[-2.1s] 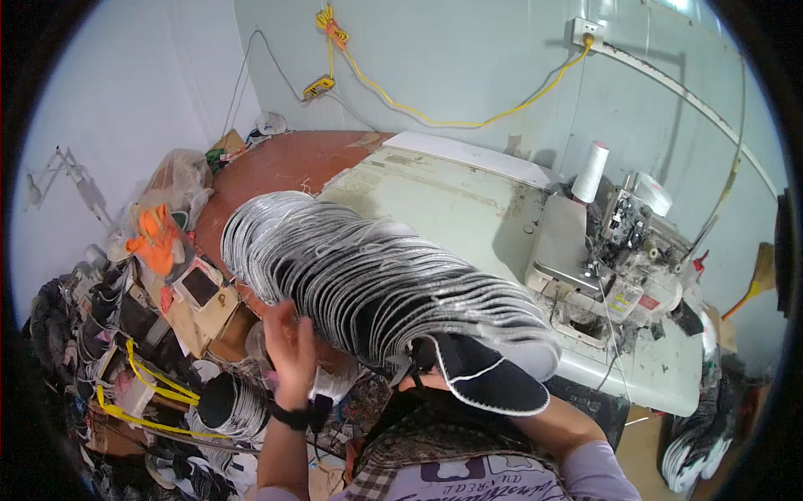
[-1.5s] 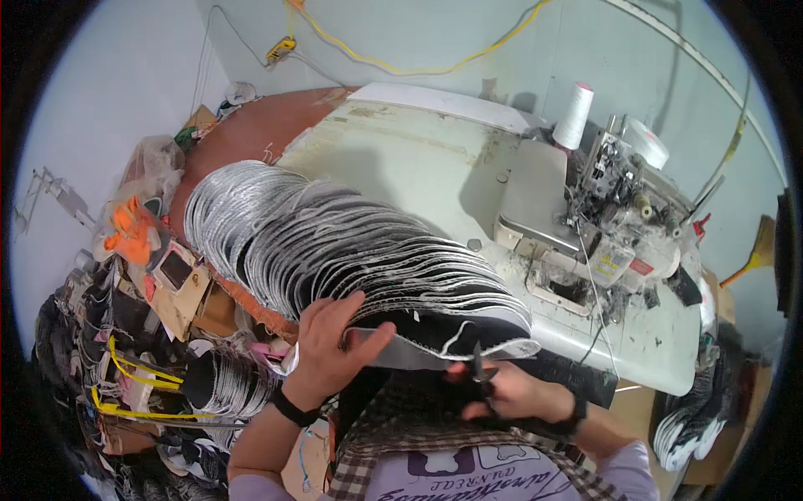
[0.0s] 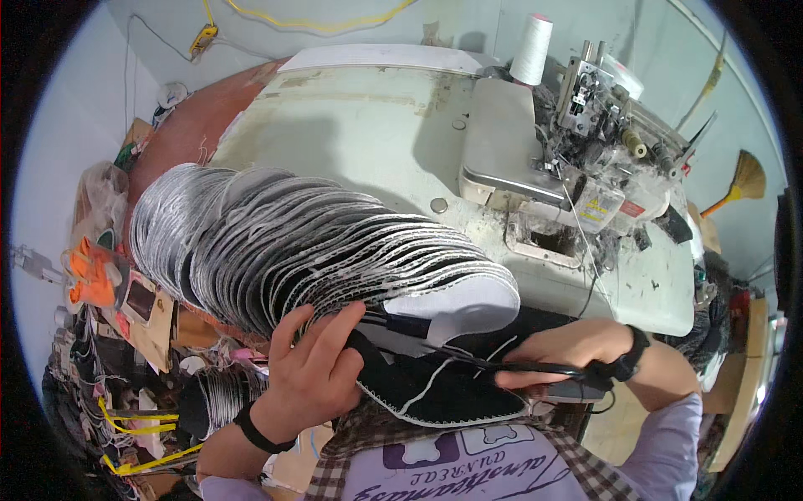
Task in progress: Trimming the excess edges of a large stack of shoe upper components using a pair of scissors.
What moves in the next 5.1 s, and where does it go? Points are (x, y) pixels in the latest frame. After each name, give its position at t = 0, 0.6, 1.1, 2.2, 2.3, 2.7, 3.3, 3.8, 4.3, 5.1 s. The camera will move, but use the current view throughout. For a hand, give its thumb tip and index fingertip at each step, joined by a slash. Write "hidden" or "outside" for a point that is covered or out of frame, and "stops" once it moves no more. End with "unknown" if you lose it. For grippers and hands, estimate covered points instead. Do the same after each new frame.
black-handled scissors: (487, 363) (518, 312) (548, 352) (546, 334) (546, 334) (557, 329) (557, 365) (514, 354) (484, 330) (481, 337)
stack of black white-edged shoe uppers: (320, 269) (307, 250) (313, 256) (306, 256) (305, 256) (308, 258) (306, 264) (304, 261) (307, 260) (302, 256)
left hand: (345, 363)/(339, 368) (337, 317)/(371, 287) (351, 341)/(345, 353) (362, 345)/(353, 359) (361, 346)/(354, 358) (353, 356)/(360, 350) (355, 384)/(350, 375) (382, 374)/(359, 330) (370, 370)/(338, 380) (370, 359)/(354, 317)
right hand: (495, 382)/(531, 394) (526, 349)/(527, 325) (559, 383)/(563, 364) (555, 379)/(559, 348) (554, 378)/(559, 348) (569, 381)/(569, 352) (565, 390)/(569, 370) (525, 383)/(541, 356) (493, 358)/(514, 354) (488, 363)/(518, 361)

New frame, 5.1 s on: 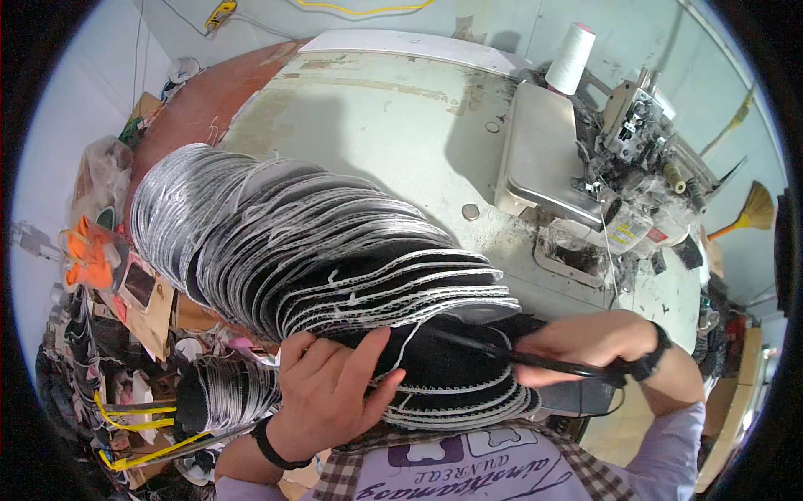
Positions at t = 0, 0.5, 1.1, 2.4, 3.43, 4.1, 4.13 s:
black-handled scissors: (504, 353) (533, 362) (558, 336) (518, 338) (583, 343) (528, 329) (519, 330)
stack of black white-edged shoe uppers: (326, 261) (318, 262) (302, 259) (296, 258) (282, 258) stops
left hand: (394, 373)/(382, 332) (348, 375)/(354, 364) (348, 377)/(345, 367) (372, 377)/(338, 385) (364, 369)/(329, 312) (334, 375)/(325, 368) (336, 377)/(324, 371)
right hand: (514, 382)/(535, 376) (542, 397)/(562, 383) (577, 392)/(575, 357) (508, 375)/(516, 336) (615, 389)/(599, 350) (537, 379)/(556, 347) (523, 371)/(552, 344)

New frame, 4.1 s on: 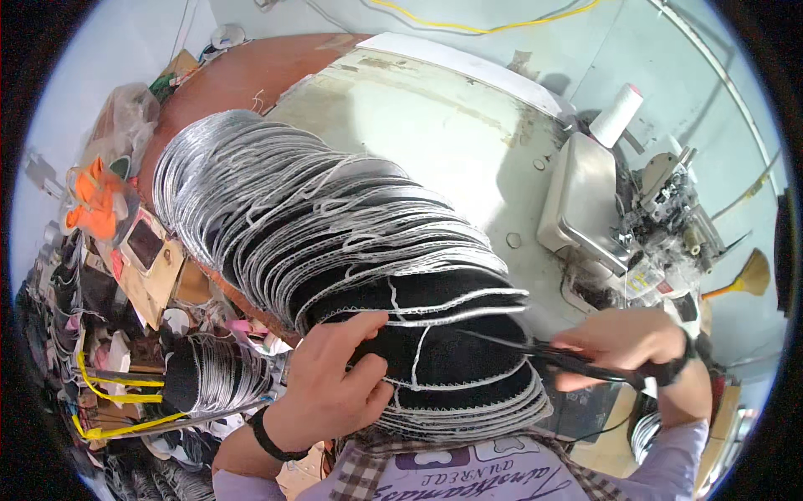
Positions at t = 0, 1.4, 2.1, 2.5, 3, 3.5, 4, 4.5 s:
black-handled scissors: (550, 354) (483, 327) (569, 348) (492, 324) (560, 328) (469, 317) (489, 327) (550, 345)
stack of black white-edged shoe uppers: (345, 250) (338, 244) (345, 248) (348, 248) (341, 246) (341, 247) (334, 245) (329, 242)
left hand: (376, 378)/(370, 371) (378, 374)/(373, 370) (355, 351)/(349, 349) (355, 355)/(348, 344) (360, 365)/(351, 358) (380, 360)/(359, 314) (355, 357)/(356, 343) (369, 355)/(348, 322)
right hand: (553, 391)/(573, 371) (480, 359)/(514, 349) (577, 387)/(583, 369) (496, 353)/(522, 342) (584, 363)/(573, 362) (458, 340)/(492, 334) (492, 356)/(541, 345) (559, 386)/(564, 351)

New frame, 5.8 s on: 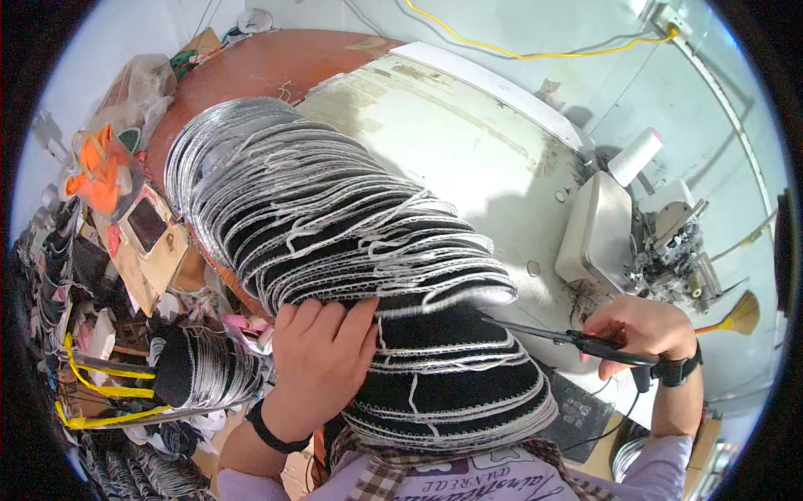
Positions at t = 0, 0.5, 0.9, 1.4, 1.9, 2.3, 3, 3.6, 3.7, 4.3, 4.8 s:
black-handled scissors: (575, 339) (499, 325) (544, 339) (564, 334) (489, 324) (480, 319) (496, 326) (477, 310) (482, 315) (574, 346) (494, 319)
left hand: (369, 338)/(366, 313) (351, 358)/(358, 344) (350, 356)/(356, 346) (360, 358)/(370, 342) (371, 332)/(373, 291) (375, 338)/(368, 301) (351, 348)/(347, 346) (352, 344)/(348, 344) (349, 344)/(347, 342) (355, 347)/(358, 334) (361, 334)/(361, 311)
right hand: (590, 384)/(596, 359) (492, 342)/(502, 343) (556, 365)/(572, 361) (582, 389)/(577, 362) (481, 356)/(505, 340) (463, 341)/(487, 334) (497, 357)/(529, 348) (462, 330)/(478, 322) (469, 341)/(491, 328) (578, 387)/(583, 355) (497, 357)/(522, 336)

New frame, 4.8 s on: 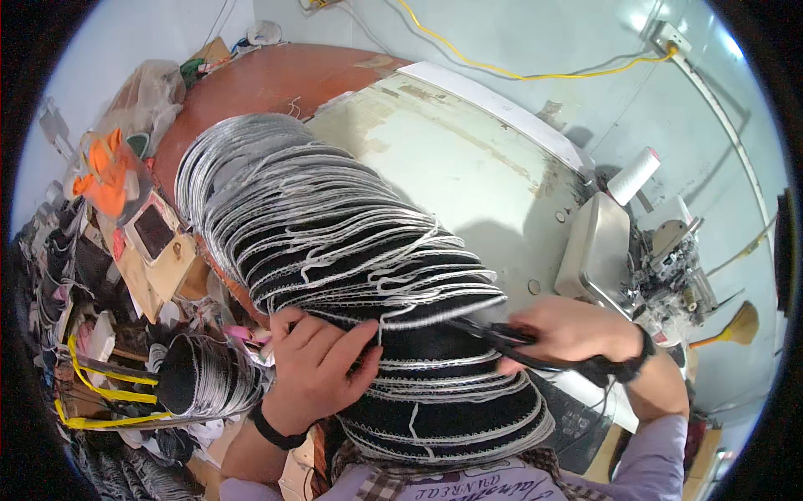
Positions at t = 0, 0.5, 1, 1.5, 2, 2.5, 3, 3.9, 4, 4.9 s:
black-handled scissors: (497, 336) (463, 316) (496, 329) (541, 338) (482, 317) (450, 310) (466, 333) (561, 327) (556, 325) (460, 308)
left hand: (368, 349)/(370, 326) (381, 361)/(354, 361) (382, 349)/(370, 303) (380, 353)/(353, 349) (373, 352)/(360, 346) (376, 358)/(369, 359) (342, 333)/(346, 321) (349, 346)/(351, 340) (349, 347)/(351, 338) (340, 343)/(340, 335)
right hand: (500, 372)/(523, 352) (451, 339)/(477, 329) (478, 349)/(505, 348) (547, 368)/(562, 359) (481, 347)/(513, 325) (418, 330)/(434, 308) (460, 365)/(487, 339) (575, 373)/(575, 347) (571, 370)/(574, 345) (450, 331)/(483, 318)

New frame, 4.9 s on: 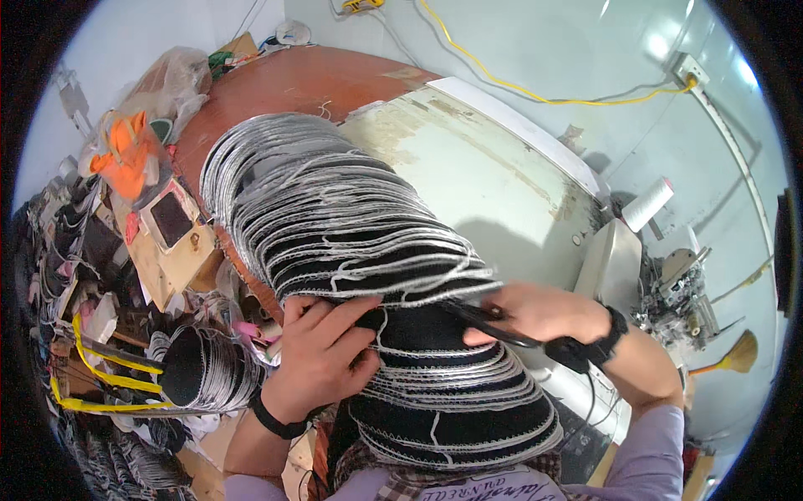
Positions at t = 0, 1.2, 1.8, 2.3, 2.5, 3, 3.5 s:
black-handled scissors: (477, 319) (555, 347) (566, 359) (547, 356) (520, 345) (503, 341) (490, 325)
stack of black white-edged shoe uppers: (369, 263) (369, 268) (367, 268) (368, 271) (366, 270) (360, 274) (349, 268)
left hand: (361, 348)/(363, 340) (348, 339)/(353, 329) (351, 342)/(354, 340) (357, 356)/(362, 355) (357, 354)/(362, 352) (322, 347)/(329, 336) (336, 350)/(343, 337)
right hand: (469, 341)/(496, 330) (564, 387)/(566, 368) (562, 404)/(564, 367) (551, 401)/(543, 359) (526, 386)/(528, 360) (505, 382)/(531, 353) (480, 348)/(519, 345)

